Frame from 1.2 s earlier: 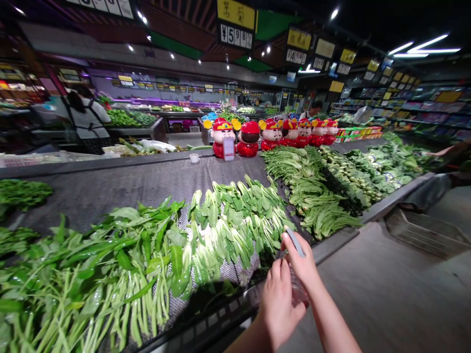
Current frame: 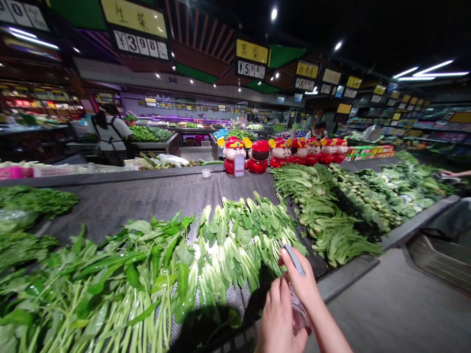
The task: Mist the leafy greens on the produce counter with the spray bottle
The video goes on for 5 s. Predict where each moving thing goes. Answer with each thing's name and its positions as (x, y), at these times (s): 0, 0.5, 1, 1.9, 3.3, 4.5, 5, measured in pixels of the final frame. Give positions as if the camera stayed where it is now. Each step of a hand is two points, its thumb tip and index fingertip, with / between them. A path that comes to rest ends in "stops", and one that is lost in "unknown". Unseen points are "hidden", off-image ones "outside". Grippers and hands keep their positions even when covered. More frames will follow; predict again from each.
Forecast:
clear spray bottle with grey trigger: (295, 294) (298, 307) (290, 344) (292, 347) (228, 350) outside outside
left hand: (302, 332)/(287, 279) outside/(290, 295) outside/(290, 328) outside/(285, 322) outside/(231, 317) outside unknown
right hand: (285, 252)/(282, 262) (287, 262)/(284, 274) (285, 289)/(282, 302) (285, 289)/(278, 295) (218, 295)/(219, 297) (239, 350)/(240, 339) outside

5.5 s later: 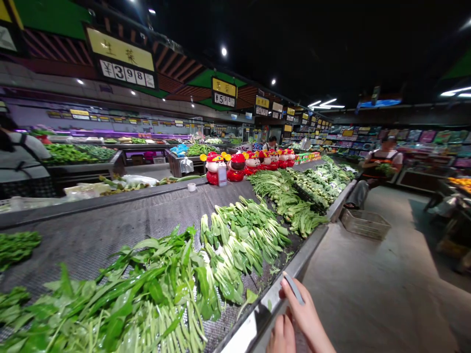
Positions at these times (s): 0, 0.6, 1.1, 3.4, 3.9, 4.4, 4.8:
clear spray bottle with grey trigger: (297, 321) (268, 306) (256, 300) outside outside outside outside
left hand: (284, 343)/(287, 314) (277, 348)/(260, 293) (265, 337)/(250, 287) outside outside outside outside
right hand: (284, 280)/(280, 289) (254, 264)/(251, 269) (241, 260)/(239, 268) unknown

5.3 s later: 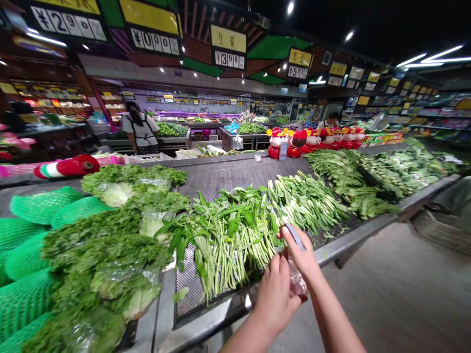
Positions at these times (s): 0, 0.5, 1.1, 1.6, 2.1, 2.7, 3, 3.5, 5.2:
clear spray bottle with grey trigger: (295, 266) (290, 289) (285, 333) outside (251, 318) (230, 303) (228, 316) (225, 331) outside
left hand: (301, 299)/(290, 255) (299, 331)/(286, 280) outside/(283, 318) outside/(274, 341) outside/(252, 299) (235, 345)/(233, 283) outside/(231, 295) outside/(228, 306) outside
right hand: (285, 229)/(280, 232) (279, 250)/(275, 253) (275, 281)/(273, 291) (264, 289)/(265, 307) (243, 268)/(244, 262) (221, 258)/(224, 255) (218, 268)/(221, 269) (214, 283)/(217, 271) (142, 316)/(156, 306)

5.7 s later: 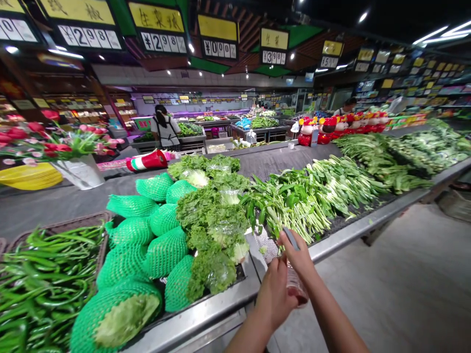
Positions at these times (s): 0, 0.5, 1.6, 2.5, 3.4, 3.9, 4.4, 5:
clear spray bottle with grey trigger: (292, 270) (307, 283) (326, 316) (318, 274) (326, 229) (351, 223) (372, 228) (398, 227)
left hand: (303, 302)/(290, 256) (317, 319)/(306, 272) outside/(324, 298) (322, 307)/(316, 261) (330, 254)/(323, 222) (354, 245)/(346, 216) (381, 252)/(370, 227) (408, 250)/(391, 223)

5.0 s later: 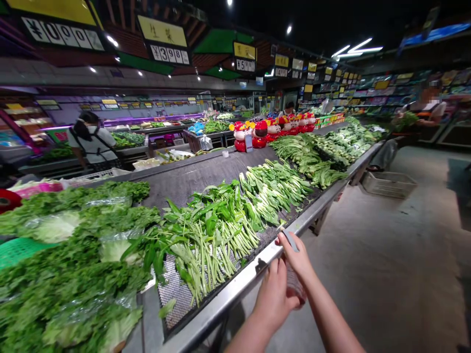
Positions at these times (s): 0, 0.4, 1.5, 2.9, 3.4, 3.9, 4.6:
clear spray bottle with grey trigger: (292, 271) (282, 250) (274, 211) (315, 182) (324, 180) (334, 187) (336, 194)
left hand: (300, 304)/(289, 262) (288, 278)/(279, 243) unknown
right hand: (281, 235)/(278, 241) (272, 219)/(269, 226) (267, 189)/(268, 197) (307, 165)/(307, 172) (314, 162)/(314, 169) (323, 170)/(321, 176) (325, 177)/(323, 184)

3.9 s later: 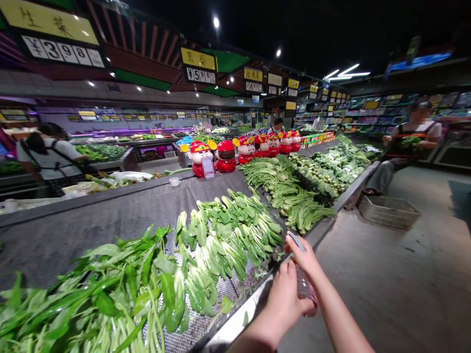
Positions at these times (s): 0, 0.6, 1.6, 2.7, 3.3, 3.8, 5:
clear spray bottle with grey trigger: (302, 276) (304, 295) (275, 263) (264, 275) (276, 297) (271, 334) (209, 300)
right hand: (287, 237)/(285, 245) (289, 252)/(287, 263) (261, 238)/(260, 235) unknown

